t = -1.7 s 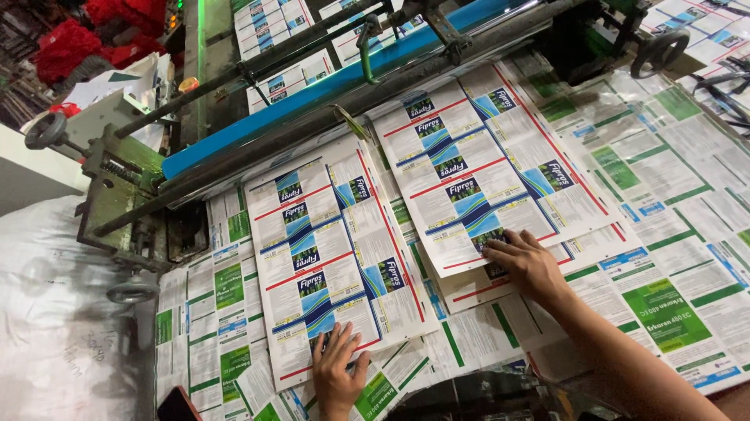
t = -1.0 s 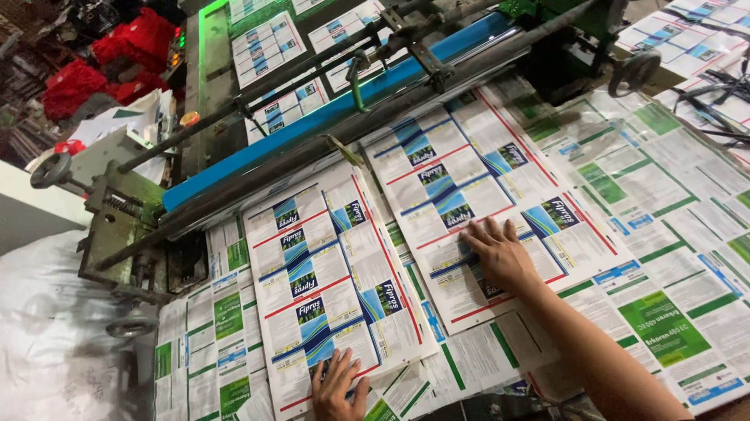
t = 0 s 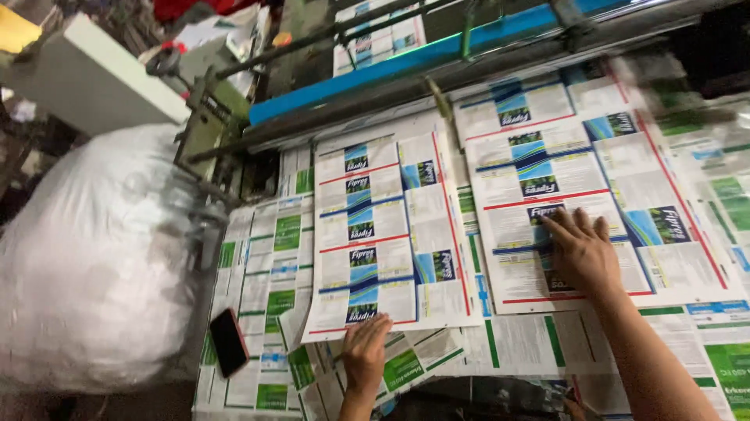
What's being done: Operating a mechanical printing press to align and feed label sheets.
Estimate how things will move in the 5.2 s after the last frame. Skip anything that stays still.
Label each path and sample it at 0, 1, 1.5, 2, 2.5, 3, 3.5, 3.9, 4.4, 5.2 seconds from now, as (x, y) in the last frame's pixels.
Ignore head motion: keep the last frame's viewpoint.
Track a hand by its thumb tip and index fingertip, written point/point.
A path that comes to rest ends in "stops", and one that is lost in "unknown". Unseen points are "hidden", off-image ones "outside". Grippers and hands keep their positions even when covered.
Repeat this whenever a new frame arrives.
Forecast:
Fipros label sheet: (577, 213) (577, 213) (577, 213) (577, 213) (572, 177) (568, 189) (559, 179) (554, 157) (553, 134) (487, 14)
Fipros label sheet: (381, 234) (364, 198) (365, 175) (363, 58) (363, 58) (363, 58) (363, 58) (363, 58) hidden hidden
left hand: (377, 331)/(386, 321) (365, 270)/(375, 269) (387, 284)/(388, 275) (397, 333)/(393, 302) (394, 314)/(395, 313) (393, 315)/(393, 319) (398, 315)/(393, 319) (397, 315)/(392, 319) (396, 315)/(392, 317) (381, 320)/(389, 322)
right hand: (556, 246)/(544, 217) (550, 237)/(540, 220) (549, 244)/(541, 222) (556, 313)/(550, 266) (575, 282)/(564, 277) (591, 301)/(573, 289) (577, 286)/(555, 266) (565, 263)/(546, 242) (558, 243)/(552, 221) (560, 240)/(557, 231)

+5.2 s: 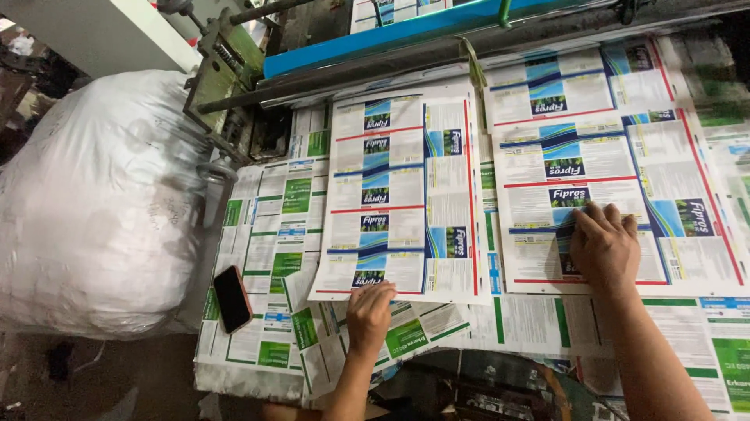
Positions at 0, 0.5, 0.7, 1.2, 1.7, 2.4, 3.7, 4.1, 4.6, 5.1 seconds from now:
Fipros label sheet: (595, 187) (595, 187) (595, 187) (595, 187) (595, 187) (597, 188) (594, 175) (597, 159) (590, 138) (583, 114)
Fipros label sheet: (398, 196) (401, 176) (404, 169) (409, 148) outside stops
Fipros label sheet: hidden (423, 268) (423, 268) (423, 268) (423, 268) (423, 268) (377, 195) (367, 199) (365, 201) (370, 206)
left hand: (385, 288)/(392, 290) (384, 269)/(392, 269) (381, 258)/(390, 258) (386, 228)/(389, 225) (386, 273)/(381, 264) (388, 285)/(388, 275) (387, 288)/(382, 293) stops
right hand: (579, 223)/(578, 214) (575, 222)/(574, 214) (575, 223)/(574, 214) (577, 226)/(577, 215) (571, 226)/(572, 219) (582, 292)/(577, 281) (614, 291)/(583, 273) (607, 277)/(575, 255) (593, 247)/(565, 223) (577, 222)/(574, 211)

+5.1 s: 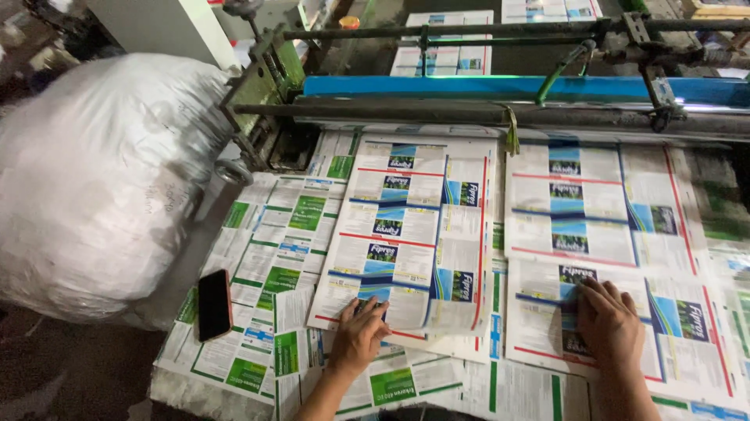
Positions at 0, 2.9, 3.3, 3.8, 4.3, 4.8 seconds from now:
Fipros label sheet: (609, 318) (662, 261) (636, 255) (617, 235) (612, 216) (579, 52)
Fipros label sheet: (407, 236) (440, 152) (440, 152) hidden hidden hidden
right hand: (582, 295)/(580, 283) (602, 337)/(587, 320) (592, 373)/(569, 350) (578, 348)/(567, 328) (583, 320)/(571, 295) (584, 315)/(575, 291)

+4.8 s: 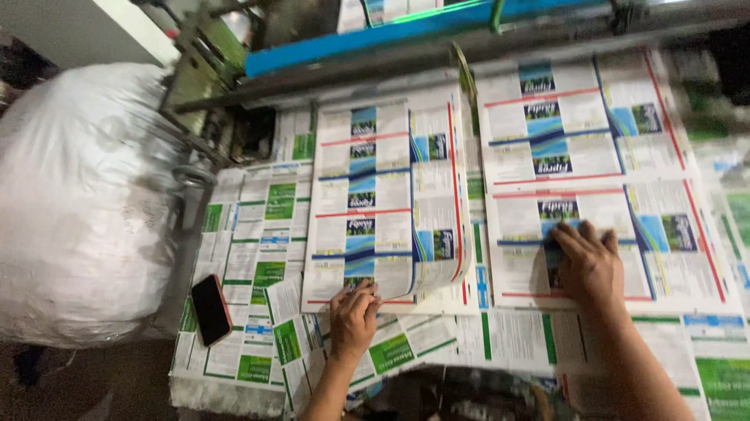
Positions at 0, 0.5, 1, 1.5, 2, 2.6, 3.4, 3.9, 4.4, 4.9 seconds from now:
Fipros label sheet: (595, 236) (595, 236) (595, 236) (595, 236) (595, 236) (595, 236) (614, 185) (606, 192) (593, 164) (574, 124)
Fipros label sheet: (387, 205) (369, 195) (381, 198) (381, 176) (380, 155) outside stops
left hand: (379, 300)/(374, 301) (348, 278)/(359, 279) (372, 292)/(381, 290) (368, 261)/(377, 256) (382, 253)/(385, 250) (398, 323)/(391, 295) (391, 306)/(382, 308) stops
right hand: (568, 253)/(556, 231) (564, 246)/(555, 239) (567, 246)/(559, 238) (568, 248)/(559, 236) (566, 245)/(560, 233) (553, 302)/(551, 255) (590, 285)/(578, 278) (592, 306)/(565, 287) (580, 275)/(556, 256) (567, 253)/(557, 224)

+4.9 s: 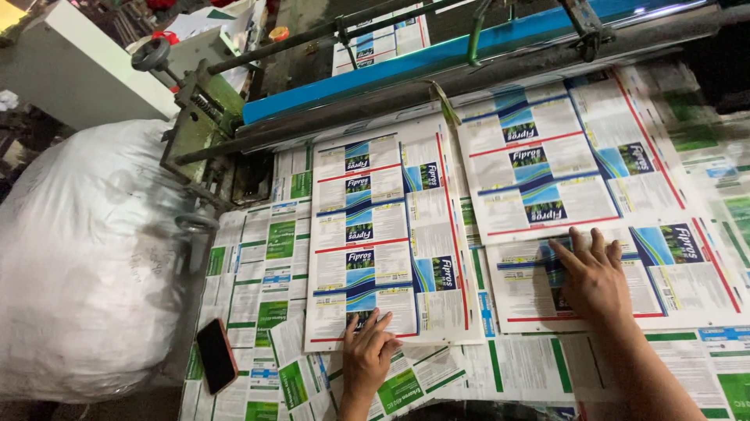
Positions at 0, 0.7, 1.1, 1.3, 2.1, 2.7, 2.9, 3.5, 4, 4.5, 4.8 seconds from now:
Fipros label sheet: (554, 146) (499, 13) (499, 13) (499, 13) (499, 13) (499, 13) (499, 13) (499, 13) (499, 13) hidden hidden
Fipros label sheet: (600, 275) (600, 275) (600, 275) (600, 275) (600, 275) (600, 275) (600, 275) (615, 240) (621, 236) (583, 220) (568, 208)
Fipros label sheet: (382, 237) (373, 236) (383, 244) (376, 233) (377, 188) (387, 54) stops
left hand: (400, 336)/(391, 339) (374, 321)/(379, 322) (386, 334)/(397, 331) (385, 316)/(394, 313) (379, 263)/(381, 257) (410, 361)/(402, 335) (400, 354)/(393, 332) (387, 332)/(390, 329) (389, 335)/(383, 334) (387, 331)/(389, 321) (388, 339)/(389, 327)
right hand: (566, 267)/(553, 239) (573, 265)/(566, 245) (572, 260)/(566, 245) (572, 259)/(566, 243) (565, 257)/(561, 237) (549, 322)/(550, 285) (552, 347)/(553, 309) (560, 316)/(562, 311) (560, 308)/(572, 313) (588, 328)/(565, 303) (582, 314)/(556, 290)

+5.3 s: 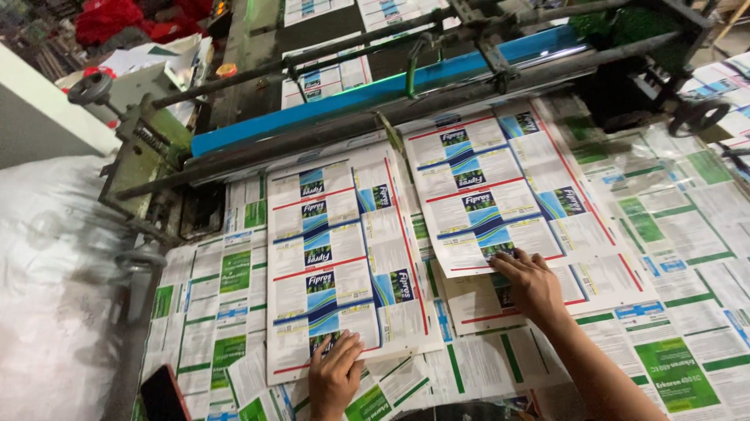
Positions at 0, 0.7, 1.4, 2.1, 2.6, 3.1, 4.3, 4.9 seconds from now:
Fipros label sheet: (495, 184) (413, 63) (413, 63) (413, 63) (413, 63) (413, 63) (413, 63) hidden
Fipros label sheet: (545, 290) (545, 290) (545, 290) (545, 290) (545, 290) (545, 290) (499, 213) (495, 195)
Fipros label sheet: (341, 257) (346, 261) (341, 258) (332, 214) (322, 193) stops
Fipros label sheet: hidden hidden (335, 323) (335, 323) (335, 323) (335, 323) (335, 323) (329, 264)
left hand: (359, 357)/(360, 345) (357, 350)/(358, 342) (352, 340)/(359, 332) (341, 285)/(348, 274) (370, 360)/(362, 332) (368, 368)/(362, 341) (361, 353)/(357, 355) (364, 358)/(357, 358)
right hand: (515, 274)/(493, 256) (501, 262)/(488, 237) (504, 258)/(491, 244) (500, 251)/(490, 239) (507, 272)/(498, 265) (505, 333)/(499, 314) (521, 314)/(499, 299) (503, 300)/(490, 273)

